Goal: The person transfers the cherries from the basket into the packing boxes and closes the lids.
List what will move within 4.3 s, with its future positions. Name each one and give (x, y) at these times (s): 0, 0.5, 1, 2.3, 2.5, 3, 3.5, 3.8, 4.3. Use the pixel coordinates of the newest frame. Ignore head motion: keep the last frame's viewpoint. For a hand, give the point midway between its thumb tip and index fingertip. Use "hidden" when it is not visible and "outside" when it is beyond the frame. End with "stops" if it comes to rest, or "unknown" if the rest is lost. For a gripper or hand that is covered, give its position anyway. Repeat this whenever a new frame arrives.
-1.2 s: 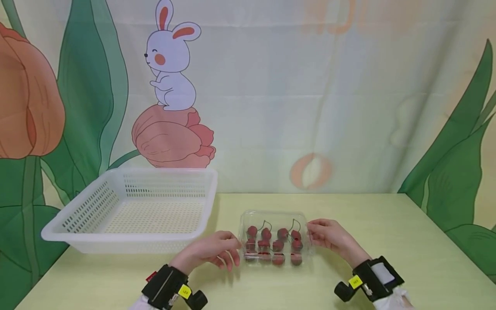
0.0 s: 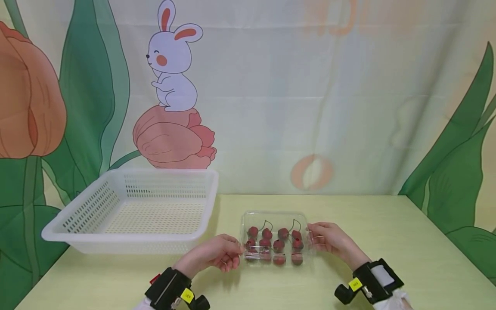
left hand: (238, 242) (239, 237) (236, 233) (236, 233) (236, 233) (237, 234) (233, 235) (233, 234) (238, 177)
right hand: (296, 219) (296, 221) (296, 232) (294, 236) (294, 236) (293, 236) (295, 233) (298, 223) (286, 179)

